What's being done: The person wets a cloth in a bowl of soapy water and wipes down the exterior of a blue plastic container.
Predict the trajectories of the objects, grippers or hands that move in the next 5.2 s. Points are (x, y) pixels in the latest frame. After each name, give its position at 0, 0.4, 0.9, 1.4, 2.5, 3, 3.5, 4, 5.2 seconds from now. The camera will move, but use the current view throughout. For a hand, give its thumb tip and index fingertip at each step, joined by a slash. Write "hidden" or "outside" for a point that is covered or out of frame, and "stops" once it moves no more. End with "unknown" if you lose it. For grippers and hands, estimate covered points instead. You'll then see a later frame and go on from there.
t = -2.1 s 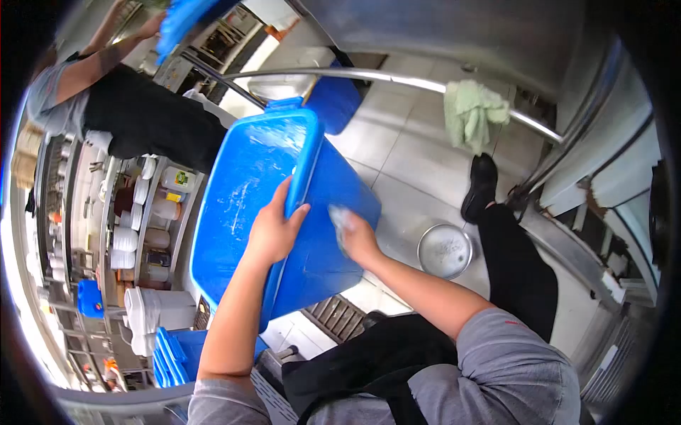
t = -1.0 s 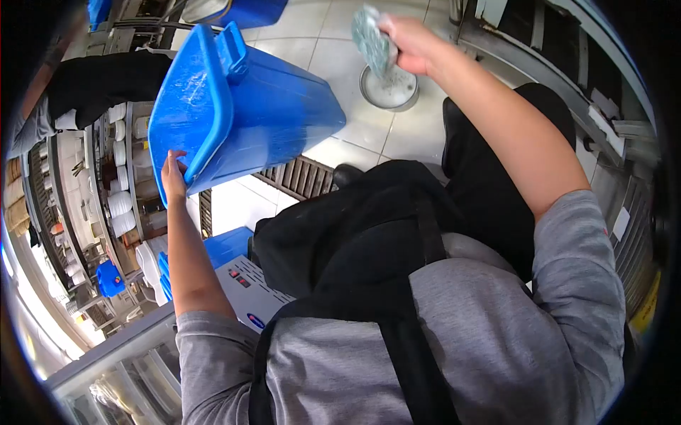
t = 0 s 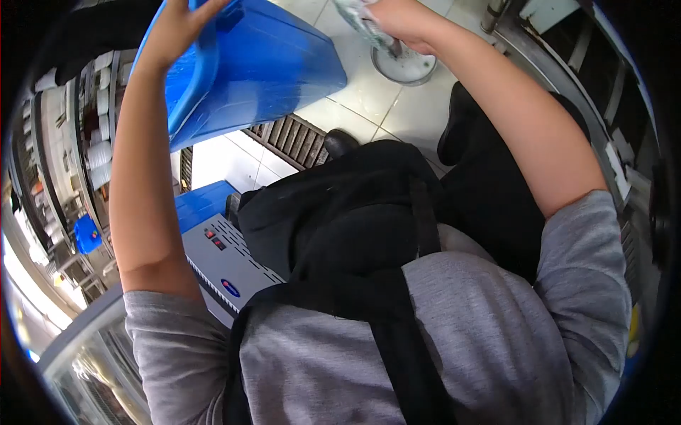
large blue plastic bin: (243, 69) (230, 57) stops
blue-green scouring pad: (364, 21) hidden hidden hidden (613, 259) hidden hidden hidden hidden
light green cloth: outside outside outside outside (186, 172) (255, 155) (261, 168) (233, 178) (253, 144)
left hand: outside (218, 45)/(198, 6) unknown
right hand: (363, 16)/(347, 21) outside (445, 27)/(440, 31) (469, 27)/(463, 24) (258, 171)/(220, 132) (219, 226)/(197, 196) (184, 216)/(182, 176) (197, 220)/(183, 210) (233, 167)/(243, 160)

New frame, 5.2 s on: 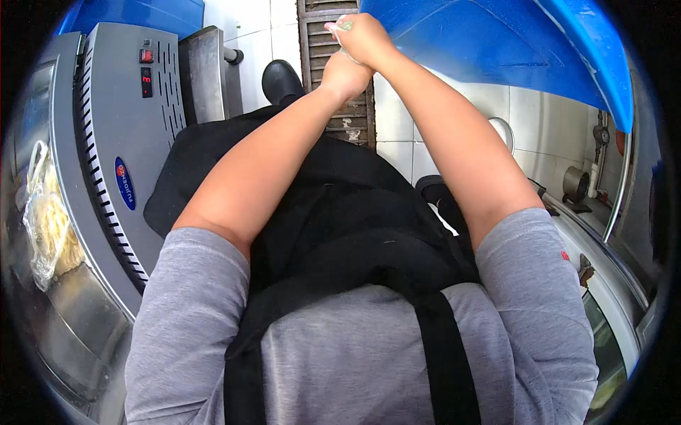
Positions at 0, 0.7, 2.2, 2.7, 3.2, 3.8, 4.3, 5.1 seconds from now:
large blue plastic bin: (505, 42) (505, 42) (505, 42) (505, 42) (505, 42) outside outside (600, 100)
light green cloth: (346, 27) (383, 48) hidden (463, 90) (628, 169) outside (555, 84) (544, 82)
left hand: (376, 65)/(371, 62) (409, 66)/(407, 73) (385, 51)/(372, 40) (457, 64)/(447, 47) outside unknown
right hand: (322, 23)/(337, 32) outside/(349, 6) outside/(349, 8) (490, 105)/(495, 92) (637, 179)/(634, 164) outside (545, 107)/(548, 85) (587, 82)/(573, 68)

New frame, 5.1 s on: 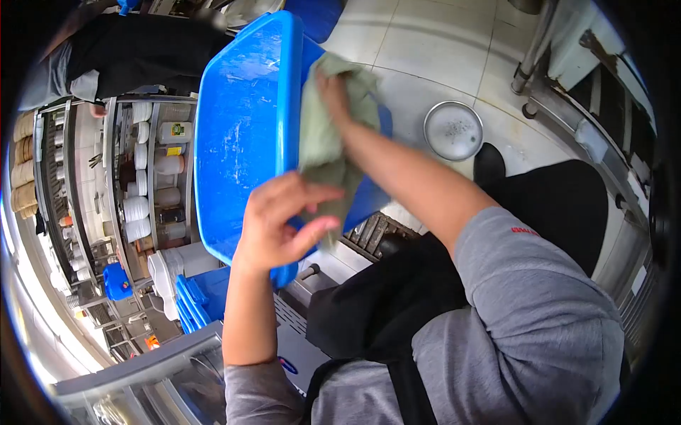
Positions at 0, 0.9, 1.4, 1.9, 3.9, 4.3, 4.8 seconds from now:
large blue plastic bin: (282, 149) (358, 26) (336, 57) (338, 57) (291, 148) (293, 149) (302, 135)
light green cloth: (332, 133) (386, 112) (327, 115) (382, 135) (355, 208) (356, 197) (348, 194)
left hand: (338, 222)/(333, 192) (317, 143)/(307, 134) (296, 95)/(292, 109) (302, 92)/(295, 105) (234, 102)/(275, 106) (235, 106)/(274, 106) (224, 107)/(267, 102)
right hand: (315, 79)/(316, 84) (360, 103)/(365, 100) (291, 137)/(298, 113) (369, 142)/(372, 131) (329, 188)/(325, 184) (326, 192)/(329, 174) (321, 179)/(335, 166)

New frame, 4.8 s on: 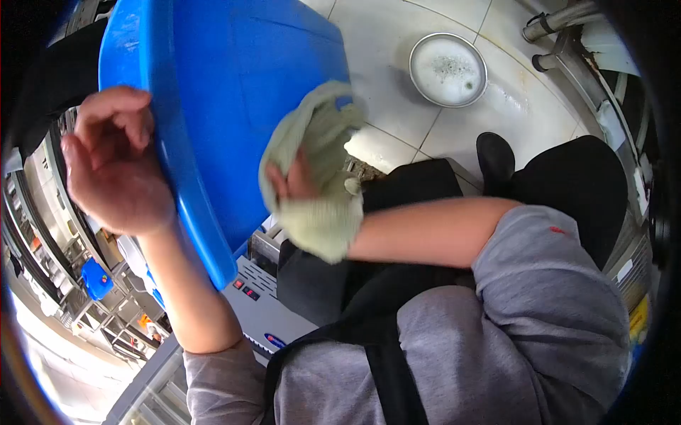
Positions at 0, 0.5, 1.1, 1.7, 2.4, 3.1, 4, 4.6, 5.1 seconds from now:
large blue plastic bin: (223, 112) (231, 80) (194, 45) (205, 44) (203, 56) (221, 73) (226, 101) (224, 86) outside
light green cloth: (314, 170) (320, 124) (263, 68) (330, 22) (318, 14) (327, 153) (349, 120) (282, 112) (543, 365)
left hand: (61, 146)/(137, 84) (64, 161)/(141, 102) (56, 161)/(137, 118) (52, 169)/(139, 119) (67, 190)/(131, 146) (66, 173)/(138, 109) (60, 170)/(129, 120) (104, 119)/(150, 89) (397, 220)/(387, 160)
right hand: (272, 155)/(291, 129) (280, 118)/(291, 99) (216, 141)/(214, 94) (297, 4)/(302, 9) outside/(281, 1) (294, 129)/(305, 126) (318, 98)/(309, 110) (228, 168)/(213, 149) outside

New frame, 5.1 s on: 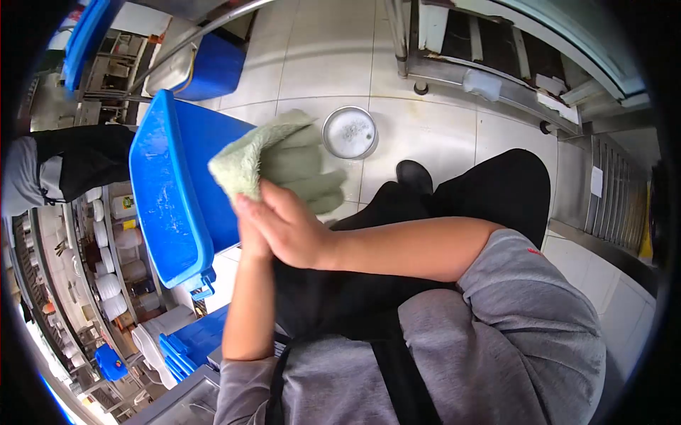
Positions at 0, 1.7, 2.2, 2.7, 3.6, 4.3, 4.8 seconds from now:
large blue plastic bin: (191, 186) hidden hidden (209, 175) (215, 166) (222, 183) (227, 173)
light green cloth: (279, 161) hidden hidden (348, 18) (357, 5) (345, 19) hidden

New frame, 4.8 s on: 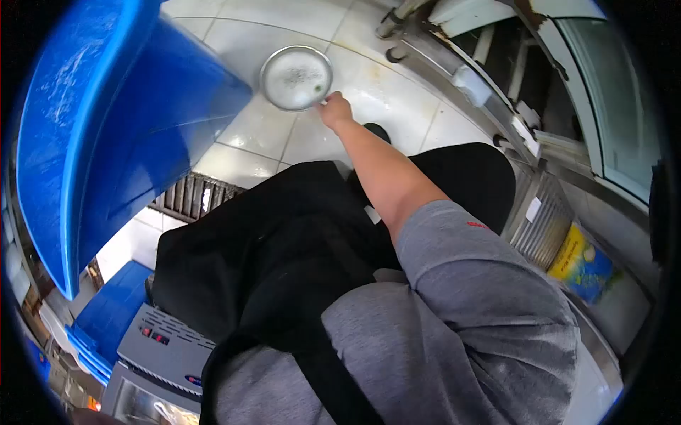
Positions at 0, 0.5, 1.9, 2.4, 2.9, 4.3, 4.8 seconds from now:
large blue plastic bin: (122, 122) (122, 122) (179, 35) (193, 1) outside outside (323, 7)
blue-green scouring pad: (471, 85) (471, 85) (471, 85) (471, 85) (471, 85) (378, 74) (352, 115)
round metal bowl: (296, 78) (296, 79) (339, 104) (339, 99) (342, 108) (359, 112) (359, 112)
right hand: (314, 99)/(332, 93) (320, 88)/(325, 91) (373, 123)/(384, 119) (359, 104)/(371, 106) (363, 122)/(372, 123) (396, 86)/(404, 66) (362, 122)/(354, 108)

